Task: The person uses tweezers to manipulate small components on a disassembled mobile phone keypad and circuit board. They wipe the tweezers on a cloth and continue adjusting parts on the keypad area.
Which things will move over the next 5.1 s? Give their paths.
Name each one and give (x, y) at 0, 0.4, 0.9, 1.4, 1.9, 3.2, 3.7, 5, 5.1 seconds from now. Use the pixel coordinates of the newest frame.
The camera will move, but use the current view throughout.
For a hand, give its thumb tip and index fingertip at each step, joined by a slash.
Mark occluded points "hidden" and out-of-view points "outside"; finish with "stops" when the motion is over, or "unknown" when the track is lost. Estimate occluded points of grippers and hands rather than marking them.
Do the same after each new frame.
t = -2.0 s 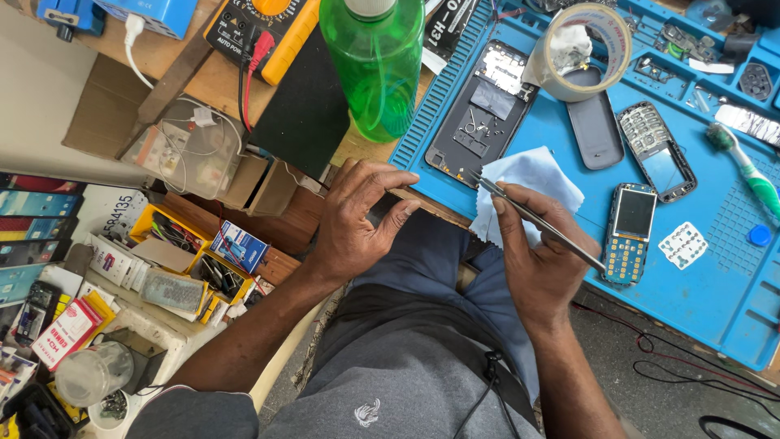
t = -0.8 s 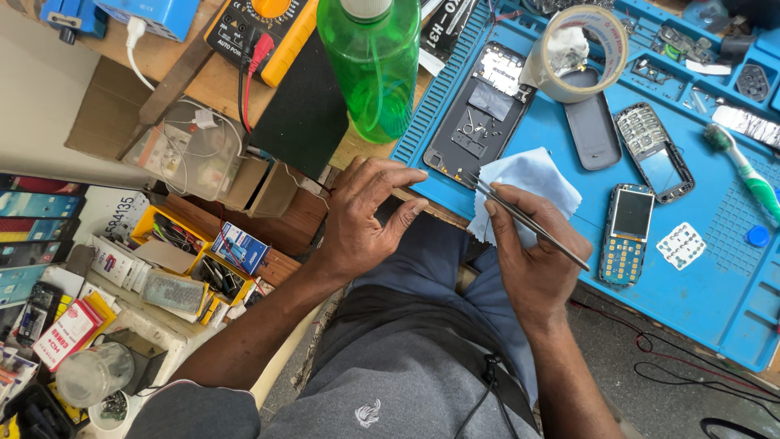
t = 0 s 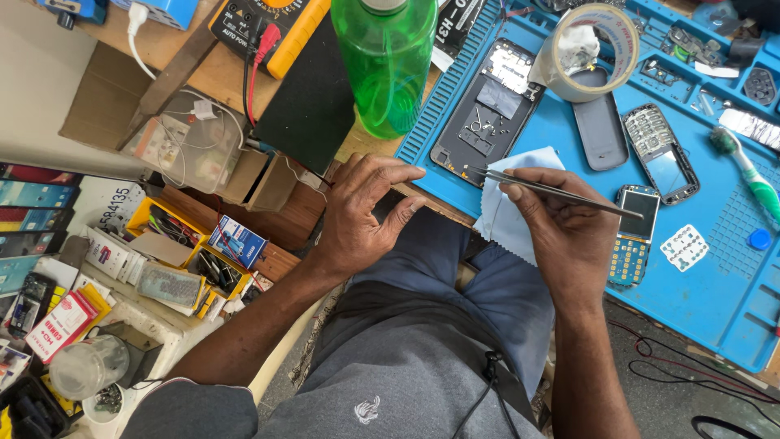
metal tweezers: (558, 193) (553, 187) (562, 194) (606, 269) (601, 271) (651, 318) (646, 314) (560, 293) (561, 294)
light blue cleaning cloth: (517, 201) (517, 201) (517, 201) (524, 204) (522, 202) (537, 202) stops
left hand: (424, 204)/(420, 172) (427, 204)/(422, 172) (430, 203)/(427, 172) (468, 238)/(474, 206) (475, 257)/(491, 215) (474, 232)/(527, 212) (481, 238)/(522, 214) (482, 246)/(492, 223) (482, 247)/(492, 223)
right hand: (511, 190)/(517, 173) (505, 188)/(512, 170) (512, 191)/(520, 175) (563, 250)/(574, 235) (563, 257)/(579, 242) (606, 289)/(621, 286) (602, 285)/(617, 281) (534, 266)/(551, 259) (534, 265)/(551, 259)

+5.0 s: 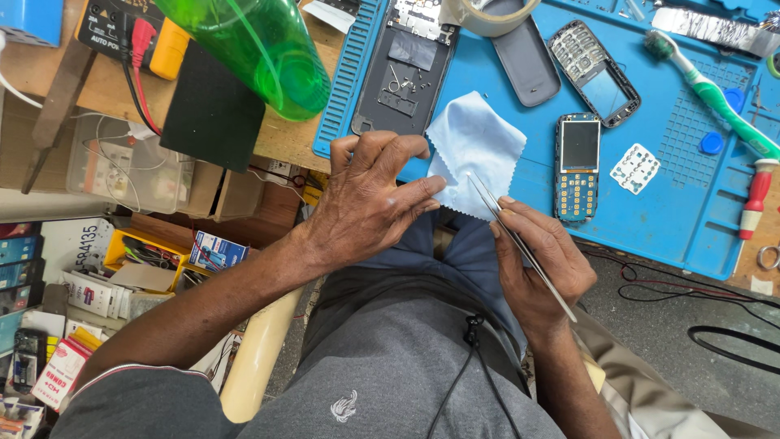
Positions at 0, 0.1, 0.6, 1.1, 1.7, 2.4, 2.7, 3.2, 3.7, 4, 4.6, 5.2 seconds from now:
metal tweezers: (522, 246) (523, 246) (526, 243) (528, 242) (522, 240) (528, 237) (532, 238) (537, 236) (537, 237) (534, 234) (526, 237) (540, 235)
left hand: (436, 213)/(441, 187) (436, 213)/(441, 187) (437, 214)/(440, 187) (437, 214)/(442, 188) (449, 212)/(457, 179) (445, 172)/(461, 167) (457, 177)/(456, 168) (446, 200)/(460, 176) (446, 201)/(462, 173) (444, 201)/(461, 176) (445, 200)/(460, 179) (433, 195)/(431, 180)
right hand: (492, 223)/(505, 213) (492, 222)/(506, 212) (495, 218)/(509, 208) (495, 218)/(509, 209) (492, 216)/(505, 206) (495, 213)/(510, 203) (498, 212)/(512, 202) (502, 211)/(517, 201) (501, 213)/(519, 201) (500, 211)/(516, 199) (495, 212)/(508, 203) (505, 210)/(519, 202)

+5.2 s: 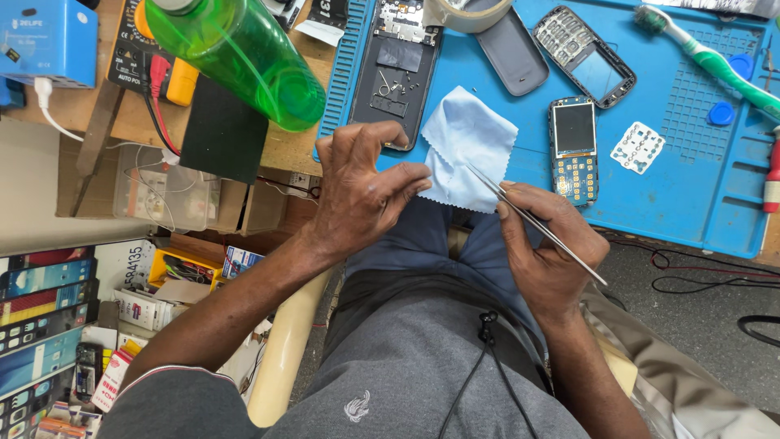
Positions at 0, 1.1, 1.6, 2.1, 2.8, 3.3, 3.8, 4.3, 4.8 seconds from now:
metal tweezers: (536, 224) (503, 234) (495, 235) (502, 233) (509, 216) (513, 218) (510, 214) (513, 213) (517, 216)
left hand: (430, 191)/(426, 177) (405, 182)/(432, 169) (401, 182)/(430, 169) (402, 186)/(431, 168) stops
right hand: (501, 202)/(513, 193) (468, 215)/(480, 202) (460, 216)/(471, 204) (468, 219)/(476, 206) (471, 203)/(476, 191) (475, 208)/(480, 198) (471, 205)/(477, 190) (474, 201)/(478, 188) (481, 202)/(485, 190)

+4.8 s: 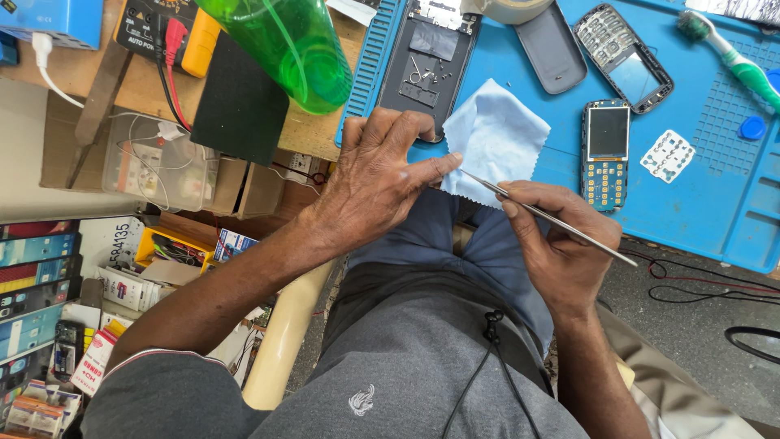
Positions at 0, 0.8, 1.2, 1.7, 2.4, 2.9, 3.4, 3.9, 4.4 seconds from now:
metal tweezers: (547, 217) (591, 210) (632, 230) (637, 234) (667, 244) (664, 248) (665, 246) (576, 228) (572, 227)
light blue cleaning cloth: (495, 140) (501, 142) (506, 143) (512, 141) (522, 140) (521, 141) (516, 140) stops
left hand: (431, 181)/(456, 164) (453, 200)/(490, 172) (452, 203)/(480, 172) (463, 192)/(491, 166) (505, 151)/(510, 152) (501, 159)/(499, 153) (472, 170)/(504, 158) stops
right hand: (509, 201)/(514, 188) (545, 194)/(551, 186) (587, 206)/(595, 203) (592, 209)/(602, 205) (625, 215)/(632, 217) (621, 221)/(627, 220) (617, 217)/(631, 210) (538, 203)/(551, 188) (535, 201)/(546, 188)

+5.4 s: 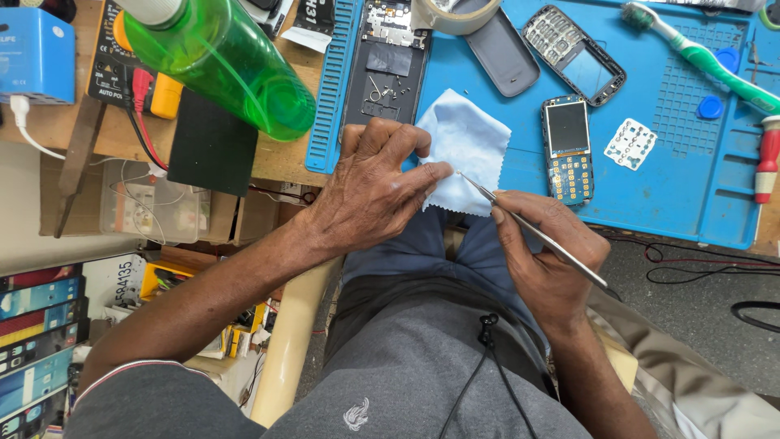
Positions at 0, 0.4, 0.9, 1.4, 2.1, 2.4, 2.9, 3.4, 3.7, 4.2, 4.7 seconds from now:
metal tweezers: (533, 229) (536, 224) (533, 221) (538, 226) (512, 132) (477, 183) (473, 204) (475, 208) (527, 164) (661, 183) (549, 230)
light blue cleaning cloth: (464, 150) (464, 150) (464, 150) (464, 150) (458, 152) (438, 151) (445, 155) (449, 153) (459, 159) (478, 166) (474, 159)
left hand: (434, 192)/(449, 172) (435, 192)/(444, 175) (435, 193)/(445, 176) (435, 195)/(444, 178) (431, 205)/(438, 182) (430, 214)/(435, 191) (428, 222)/(446, 185) (427, 219)/(449, 185) (429, 217)/(446, 184) (476, 173)/(491, 150) (475, 175)/(484, 134)
right hand: (497, 207)/(501, 196) (498, 205)/(501, 194) (495, 205)/(503, 188) (499, 209)/(506, 194) (496, 146)/(508, 138) (458, 181)/(454, 166) (478, 206)/(456, 174) (477, 211)/(459, 178) (520, 175)/(508, 143) (653, 158)/(590, 145) (511, 198)/(519, 187)

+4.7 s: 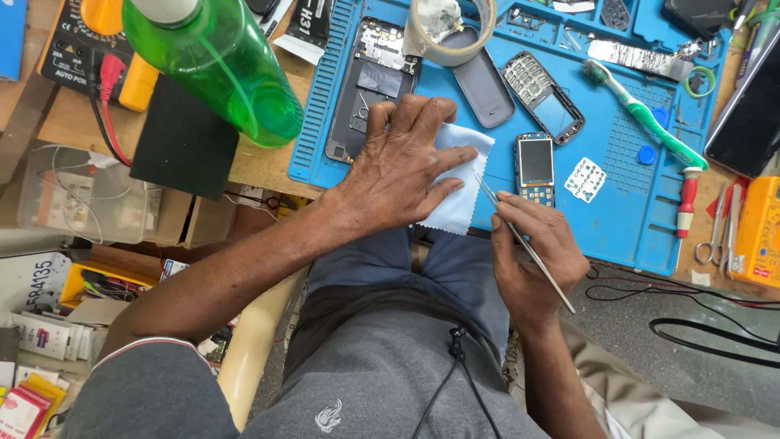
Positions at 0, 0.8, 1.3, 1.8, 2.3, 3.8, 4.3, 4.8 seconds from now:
metal tweezers: (526, 244) (507, 238) (513, 237) (511, 237) (513, 238) (541, 236) (513, 237) (513, 237)
left hand: (458, 189)/(470, 153) (465, 211)/(469, 148) stops

